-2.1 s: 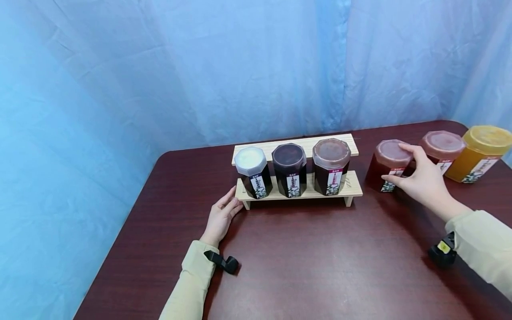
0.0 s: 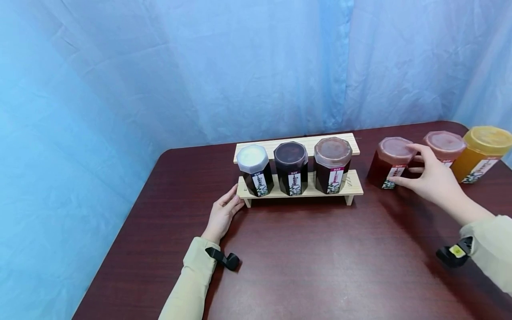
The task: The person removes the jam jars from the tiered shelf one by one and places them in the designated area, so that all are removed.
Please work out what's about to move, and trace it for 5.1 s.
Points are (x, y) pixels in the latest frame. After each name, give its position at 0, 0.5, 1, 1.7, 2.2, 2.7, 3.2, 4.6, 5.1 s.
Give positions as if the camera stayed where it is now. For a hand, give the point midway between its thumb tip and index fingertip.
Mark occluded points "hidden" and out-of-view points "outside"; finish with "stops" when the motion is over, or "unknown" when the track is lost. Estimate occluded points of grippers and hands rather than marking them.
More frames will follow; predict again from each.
dark jam jar with brownish lid: (332, 165) (332, 165) (332, 165) (332, 165) (332, 165) (332, 165) (332, 166) (334, 169) (340, 175)
right hand: (400, 161) (402, 169) (385, 178) (366, 171) (354, 165) (339, 163) (337, 165) (340, 168) (347, 174)

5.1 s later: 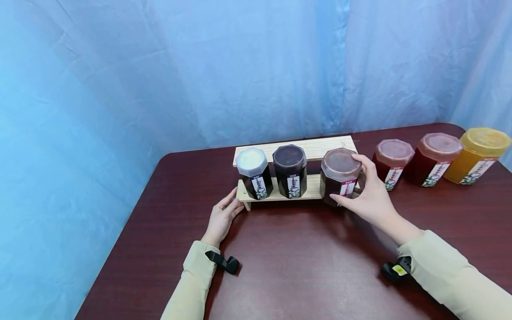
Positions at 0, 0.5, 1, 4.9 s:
dark jam jar with brownish lid: (339, 177) (356, 182) (379, 186) hidden
right hand: (346, 176) (364, 179) (388, 183) unknown

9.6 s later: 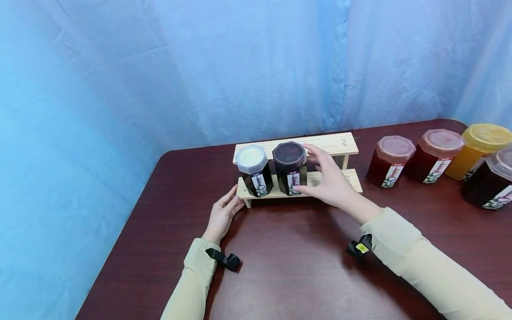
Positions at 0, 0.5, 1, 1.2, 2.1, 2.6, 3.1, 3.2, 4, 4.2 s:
dark purple jam jar: (290, 168) (290, 168) (291, 168) (291, 168) (292, 170) (299, 175) (308, 179) (311, 181) (337, 185) hidden
right hand: (301, 166) (297, 169) (297, 169) (296, 168) (297, 170) (304, 175) (313, 180) (315, 181) (344, 184) unknown

